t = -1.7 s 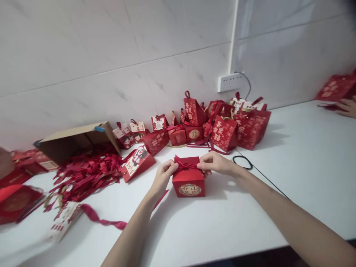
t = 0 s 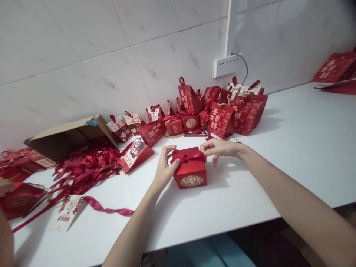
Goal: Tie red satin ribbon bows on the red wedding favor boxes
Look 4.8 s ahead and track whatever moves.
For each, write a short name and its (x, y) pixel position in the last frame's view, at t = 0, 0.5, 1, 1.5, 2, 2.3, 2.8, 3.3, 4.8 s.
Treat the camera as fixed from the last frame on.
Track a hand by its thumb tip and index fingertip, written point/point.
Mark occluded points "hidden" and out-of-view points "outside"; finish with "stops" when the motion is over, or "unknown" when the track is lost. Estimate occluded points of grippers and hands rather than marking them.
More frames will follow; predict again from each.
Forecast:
red square favor box with gold emblem and satin bow: (190, 168) (191, 170) (191, 171) (193, 174) (195, 176) (195, 176) (193, 174) stops
left hand: (179, 158)/(176, 152) (182, 160)/(181, 152) (183, 161)/(182, 152) (186, 164)/(185, 153) (188, 167)/(194, 155) (187, 166)/(191, 155) (185, 164)/(187, 154) (184, 162)/(186, 154) (179, 168)/(172, 178)
right hand: (203, 156)/(206, 156) (200, 155)/(207, 159) (199, 152)/(202, 152) (195, 145)/(198, 141) (189, 149)/(189, 146) (190, 154)/(192, 152) (198, 160)/(213, 162) (201, 162)/(211, 160) (204, 162)/(210, 164)

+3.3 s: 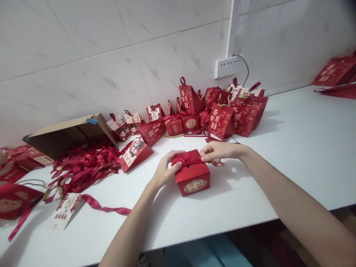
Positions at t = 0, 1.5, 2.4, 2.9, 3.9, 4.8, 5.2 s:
red square favor box with gold emblem and satin bow: (192, 174) (191, 173) (193, 175) (191, 180) (184, 156) (182, 148) (181, 147)
left hand: (183, 162)/(186, 154) (178, 168)/(171, 178) (177, 153)/(182, 158) (174, 165)/(172, 169) (180, 158)/(172, 168) (168, 162)/(167, 164) (169, 150)/(168, 152)
right hand: (200, 162)/(210, 160) (203, 163)/(209, 164) (187, 148)/(191, 151) (206, 174)/(188, 141) (194, 165)/(189, 132) (190, 160)/(188, 132) (189, 160)/(189, 130)

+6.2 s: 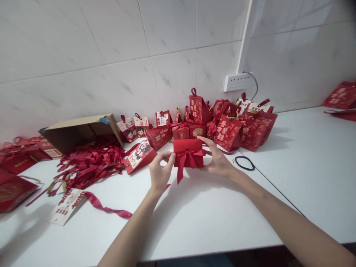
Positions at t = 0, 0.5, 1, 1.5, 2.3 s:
red square favor box with gold emblem and satin bow: (188, 154) (191, 145) (192, 146) (193, 152) (211, 153)
left hand: (173, 155)/(174, 157) (177, 158)/(175, 152) (187, 169)/(171, 146) (185, 174)/(167, 150) (186, 166)/(186, 162)
right hand: (196, 167)/(198, 138) (204, 152)/(202, 139) (209, 143)/(196, 146) (204, 150)/(184, 155) (217, 176)/(230, 134)

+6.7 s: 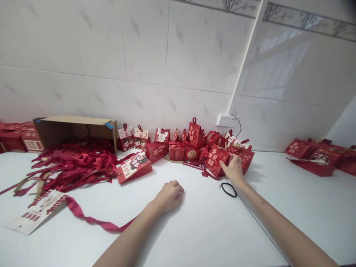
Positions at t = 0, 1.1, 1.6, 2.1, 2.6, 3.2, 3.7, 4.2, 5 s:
red tapered favor box with bride and groom picture: (134, 167) (134, 167) (131, 165) (131, 162) (160, 165) (193, 192) (199, 190) (190, 202) (191, 202)
left hand: (179, 196)/(184, 194) (123, 171)/(129, 174) (117, 166)/(120, 167) (122, 165)/(122, 168) (144, 160)/(142, 160) (182, 185)/(179, 178) (190, 194)/(198, 189) (190, 179)/(192, 178) (189, 183)/(198, 176)
right hand: (221, 161)/(228, 155) (204, 180)/(201, 179) (206, 180)/(202, 180) (205, 180)/(201, 180) (206, 177)/(203, 175) (197, 169)/(195, 169) (202, 177)/(197, 172) (196, 182)/(198, 178) (197, 184)/(197, 180)

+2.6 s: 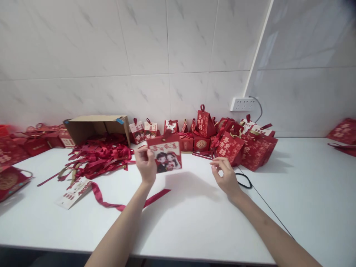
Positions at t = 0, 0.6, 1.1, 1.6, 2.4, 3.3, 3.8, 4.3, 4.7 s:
red tapered favor box with bride and groom picture: (166, 155) (199, 181) (204, 180) (194, 190) stops
left hand: (149, 150)/(147, 151) (187, 174)/(183, 168) (195, 183)/(202, 178) (193, 168)/(195, 167) (192, 172)/(201, 165) stops
right hand: (214, 166)/(210, 165) (201, 159)/(200, 158) (207, 167)/(202, 161) (200, 171)/(202, 167) (200, 174)/(200, 169) stops

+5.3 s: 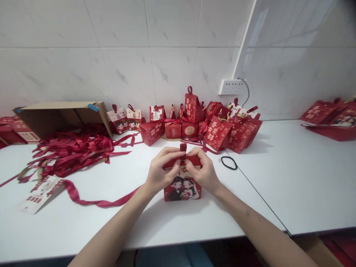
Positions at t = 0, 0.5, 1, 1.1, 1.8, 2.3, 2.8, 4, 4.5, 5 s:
red tapered favor box with bride and groom picture: (182, 180) (182, 180) (190, 162) (193, 150) (185, 152) (188, 149) (187, 164) (188, 168) (195, 145) (246, 159)
left hand: (178, 160)/(186, 153) (177, 160)/(186, 154) (177, 158)/(166, 140) (182, 161)/(171, 143) (167, 145)/(171, 147) (168, 150)/(171, 148) (179, 157)/(174, 144) (179, 157)/(177, 159) (165, 146)/(169, 151) (178, 167)/(177, 171)
right hand: (186, 161)/(188, 159) (186, 161)/(187, 158) (205, 144)/(205, 142) (213, 140)/(212, 138) (206, 140)/(200, 142) (194, 150)/(196, 150) (199, 145)/(200, 149) (199, 147)/(195, 150) (207, 140)/(203, 141) (243, 159)/(243, 160)

